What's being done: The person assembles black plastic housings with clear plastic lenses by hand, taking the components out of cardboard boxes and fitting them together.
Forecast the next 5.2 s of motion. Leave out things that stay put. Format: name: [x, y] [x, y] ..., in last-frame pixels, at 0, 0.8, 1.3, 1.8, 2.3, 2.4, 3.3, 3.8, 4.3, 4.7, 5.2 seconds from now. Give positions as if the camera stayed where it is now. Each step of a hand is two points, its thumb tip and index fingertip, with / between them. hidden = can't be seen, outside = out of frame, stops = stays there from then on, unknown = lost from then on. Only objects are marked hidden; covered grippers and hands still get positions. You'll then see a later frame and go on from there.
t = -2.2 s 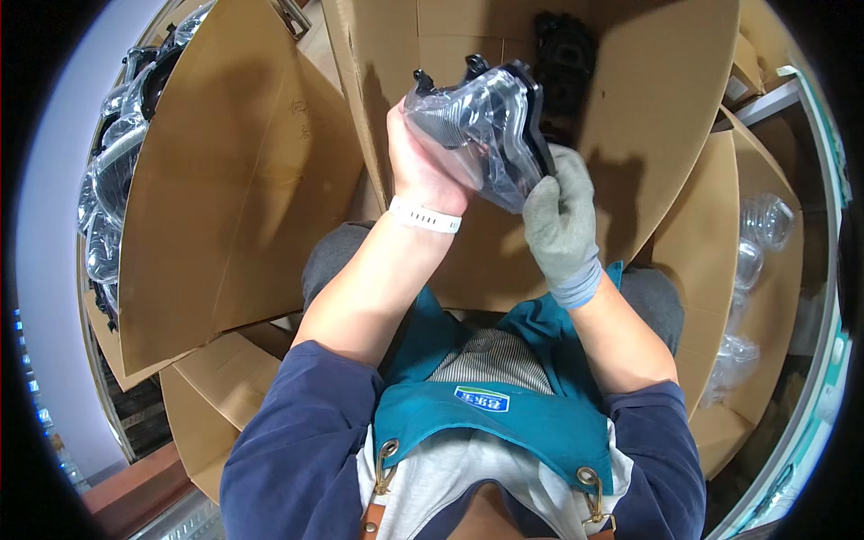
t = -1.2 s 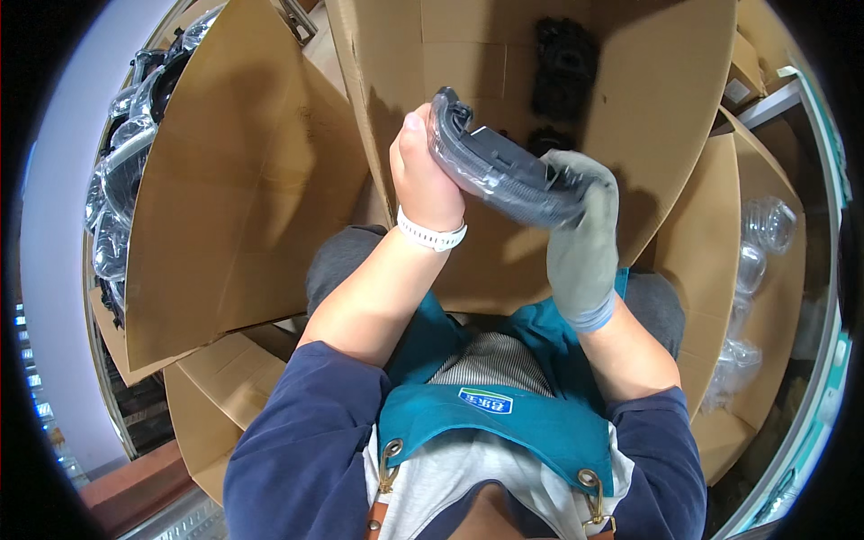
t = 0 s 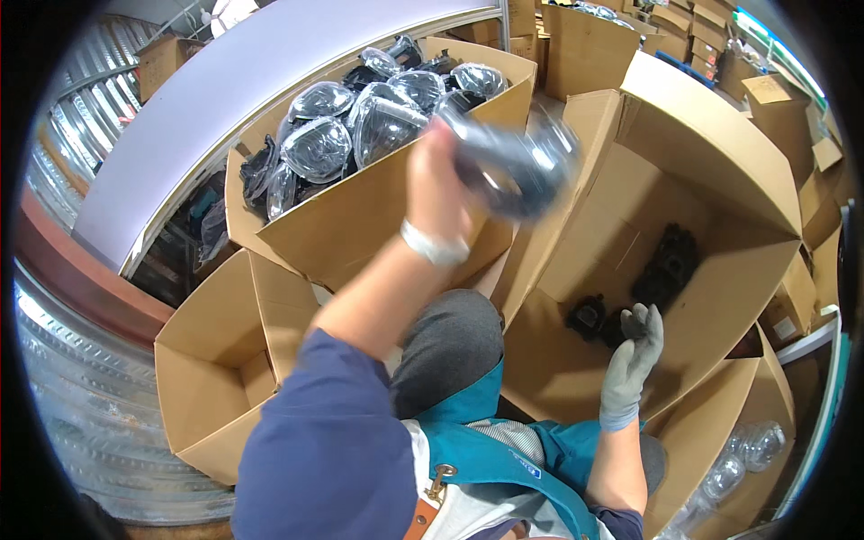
large open cardboard box: [648, 250] [648, 250] [620, 311] [634, 292] [645, 290] [617, 258] [564, 245] [579, 251] [621, 319] stops
stack of clear plastic lenses: [756, 444] [756, 444] [756, 444] [756, 444] [756, 444] [756, 444] [753, 442] [759, 459] [757, 433] [760, 465] [758, 477]
left hand: [428, 119]/[465, 121] [374, 50]/[380, 36] outside [528, 380]/[540, 326] [502, 252]/[500, 244] [488, 254]/[487, 245] [435, 230]/[423, 221] [454, 229]/[445, 220] [598, 350]/[618, 329] [623, 306]/[605, 291] [617, 315]/[607, 317]
right hand: [631, 341]/[654, 310] [650, 323]/[671, 310] [716, 333]/[737, 341] [704, 352]/[721, 355] [696, 374]/[706, 372] [696, 384]/[710, 382] [773, 454]/[764, 450] [763, 477]/[772, 465] [764, 424]/[772, 414] [758, 467]/[760, 453] [734, 481]/[741, 469]

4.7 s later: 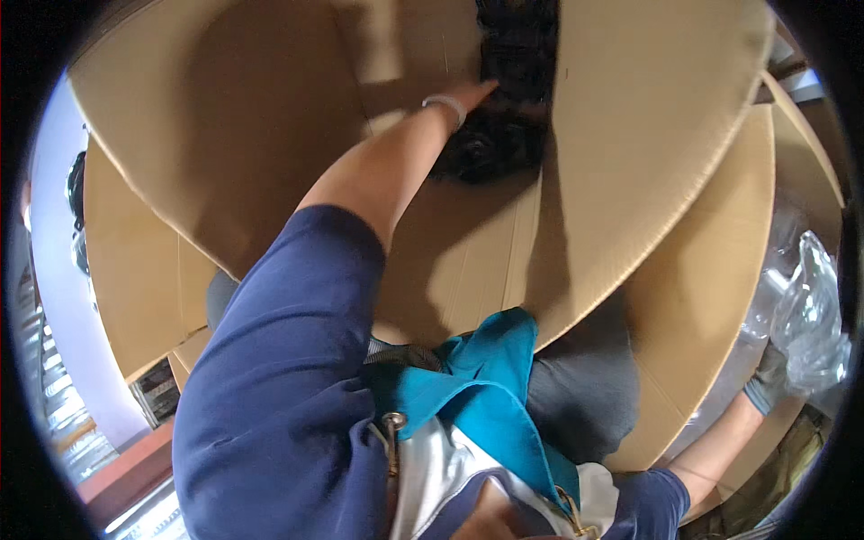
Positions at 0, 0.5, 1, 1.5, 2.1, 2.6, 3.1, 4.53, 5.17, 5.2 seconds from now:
stack of clear plastic lenses: [814, 317] [808, 383] [655, 467] [495, 193] [518, 212] [416, 238] stops
black plastic housing: [466, 153] [466, 153] [461, 156] [365, 164] [317, 230] [260, 234] [259, 339] [255, 300] [205, 321] [199, 333]
clear plastic lens: hidden hidden hidden hidden hidden [509, 186] [377, 291] [337, 243] [285, 268] [279, 279]
left hand: [501, 85]/[472, 78] [500, 101]/[498, 106] [470, 179]/[470, 156] [390, 144]/[386, 138] [340, 161]/[362, 154] [306, 172]/[317, 143] [298, 280]/[350, 198] [281, 192]/[316, 169] [225, 187]/[244, 183] [213, 195]/[234, 191]
right hand: [812, 305]/[811, 275] [778, 353]/[788, 322] [635, 409]/[678, 356] [544, 191]/[521, 172] [518, 151]/[536, 140] [495, 178]/[555, 156] [355, 333]/[429, 257] [321, 294]/[385, 250] [326, 333]/[334, 278] [330, 348]/[333, 279]

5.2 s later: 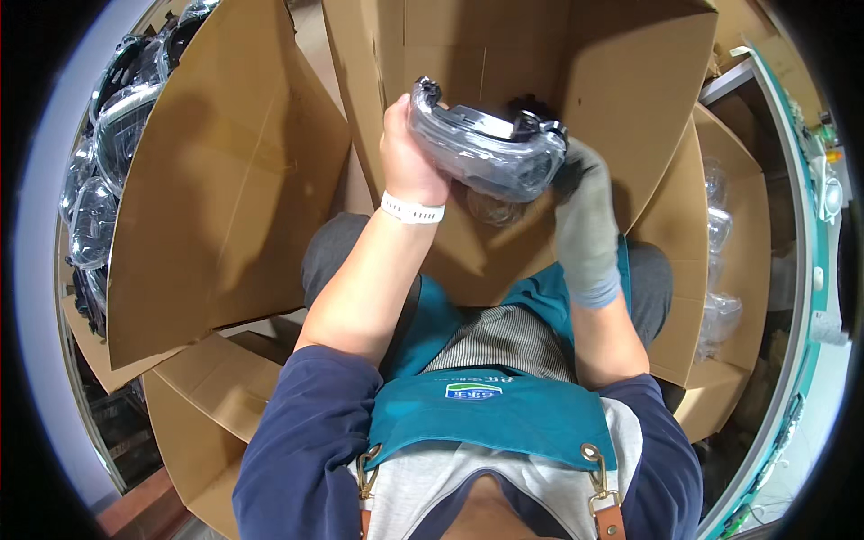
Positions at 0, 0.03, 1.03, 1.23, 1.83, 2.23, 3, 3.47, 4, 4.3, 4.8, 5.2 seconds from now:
black plastic housing: [489, 135] [493, 136] [505, 178] [496, 166] [453, 162] [491, 180] [507, 202] [483, 189] [57, 321] [82, 174] hidden hidden
clear plastic lens: [486, 155] [490, 156] [497, 195] [489, 182] [444, 185] [482, 201] [493, 218] [482, 206] [63, 324] [81, 172] hidden hidden
left hand: [406, 96]/[439, 95] [397, 96]/[431, 96] [406, 125]/[453, 132] [416, 107]/[457, 125] [430, 119]/[445, 133] [412, 157]/[440, 146] [435, 191]/[452, 156] [443, 222]/[415, 162] unknown
right hand: [564, 171]/[553, 148] [588, 162]/[574, 135] [472, 233]/[549, 197] [474, 227]/[542, 165] [495, 233]/[523, 186] [486, 240]/[543, 168] [486, 256]/[540, 217] [557, 174]/[574, 140] [490, 207]/[493, 181] [493, 189]/[503, 172] [487, 180]/[495, 162] [490, 197]/[506, 171]

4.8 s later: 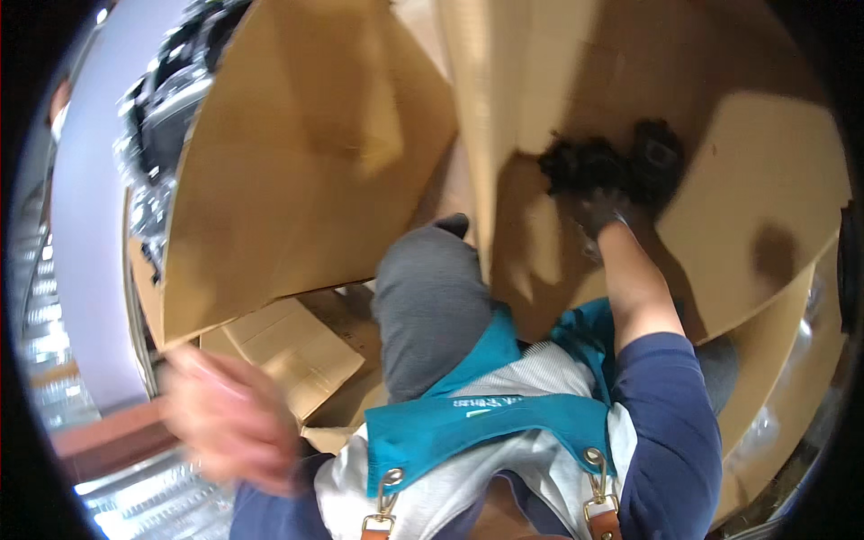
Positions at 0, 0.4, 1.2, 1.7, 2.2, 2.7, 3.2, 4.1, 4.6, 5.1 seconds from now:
black plastic housing: [567, 165] [565, 165] [641, 176] [623, 297] [587, 290] [575, 260] [582, 250] [587, 201] [581, 230] [577, 291]
clear plastic lens: hidden [610, 218] [635, 207] [669, 285] [620, 274] [598, 249] [600, 243] [579, 205] [579, 239] [577, 293]
left hand: [248, 453]/[240, 393] [587, 179]/[568, 177] [597, 183]/[608, 165] [636, 307]/[645, 208] [617, 277]/[628, 205] [563, 206]/[612, 193] [565, 205]/[606, 186] [506, 143]/[565, 145] [479, 150]/[537, 144] [474, 218]/[545, 205]
right hand: [591, 204]/[604, 186] [589, 223]/[614, 197] [679, 181]/[642, 158] [685, 303]/[711, 253] [615, 289]/[665, 226] [612, 262]/[637, 203] [619, 248]/[639, 195] [596, 317]/[642, 276] [643, 303]/[646, 265] [653, 319]/[661, 290]

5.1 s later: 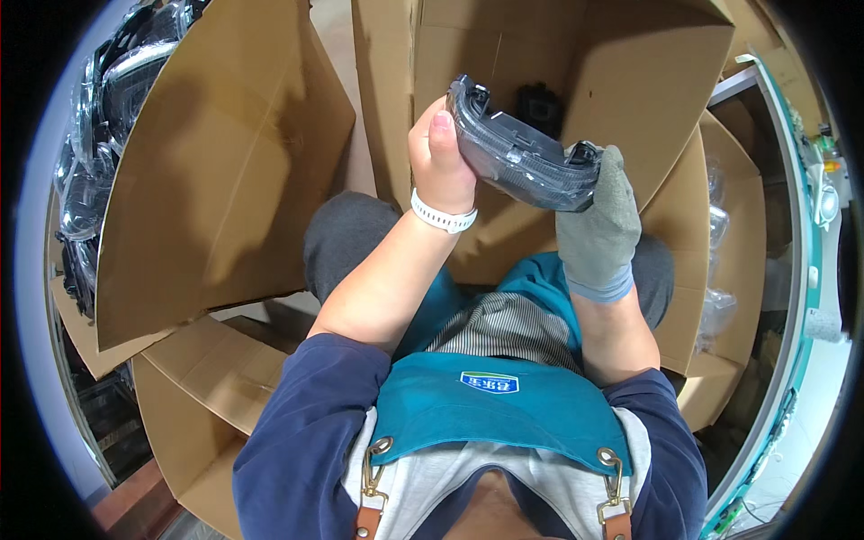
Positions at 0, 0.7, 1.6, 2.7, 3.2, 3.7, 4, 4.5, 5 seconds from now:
black plastic housing: [524, 146] [512, 163] [54, 187] hidden hidden hidden hidden hidden hidden
clear plastic lens: [520, 165] [505, 180] [63, 183] hidden hidden hidden hidden hidden hidden
black plastic housing: hidden hidden [485, 131] [485, 131] [477, 136] [491, 105] [524, 70] [532, 95] [541, 118]
clear plastic lens: hidden hidden hidden [527, 169] [522, 155] [502, 132] [538, 108] [594, 121] [583, 133]
right hand: [586, 171]/[583, 149] [491, 217]/[550, 176] [518, 133]/[550, 117] [509, 174]/[518, 172] [495, 163]/[526, 139] [521, 114]/[501, 106] [553, 93]/[548, 75] [575, 145]/[620, 85] [572, 149]/[597, 90]

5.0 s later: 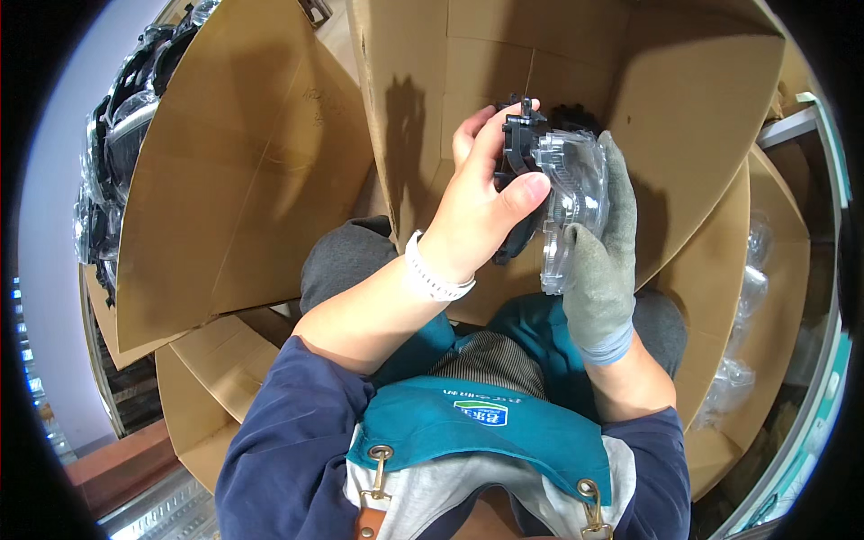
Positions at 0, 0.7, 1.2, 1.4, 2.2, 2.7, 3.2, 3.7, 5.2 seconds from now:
black plastic housing: [521, 182] [545, 200] [521, 188] [520, 189] [506, 139] [502, 145] [535, 182] [547, 204] hidden
clear plastic lens: [572, 205] [561, 200] [538, 192] [537, 193] [496, 146] [498, 163] [532, 203] [543, 217] hidden
left hand: [541, 182]/[522, 110] [564, 192]/[555, 135] [510, 153]/[538, 119] [500, 144]/[544, 125] [418, 99]/[467, 94] [390, 91]/[443, 80] [428, 133]/[484, 126] [479, 156]/[487, 135] [387, 298]/[397, 266]
right hand: [548, 229]/[606, 142] [539, 220]/[588, 144] [578, 179]/[568, 131] [571, 179]/[558, 142] [549, 202]/[587, 150] [575, 190]/[558, 167] [588, 218]/[619, 174] [510, 255]/[623, 212] [534, 230]/[549, 207]

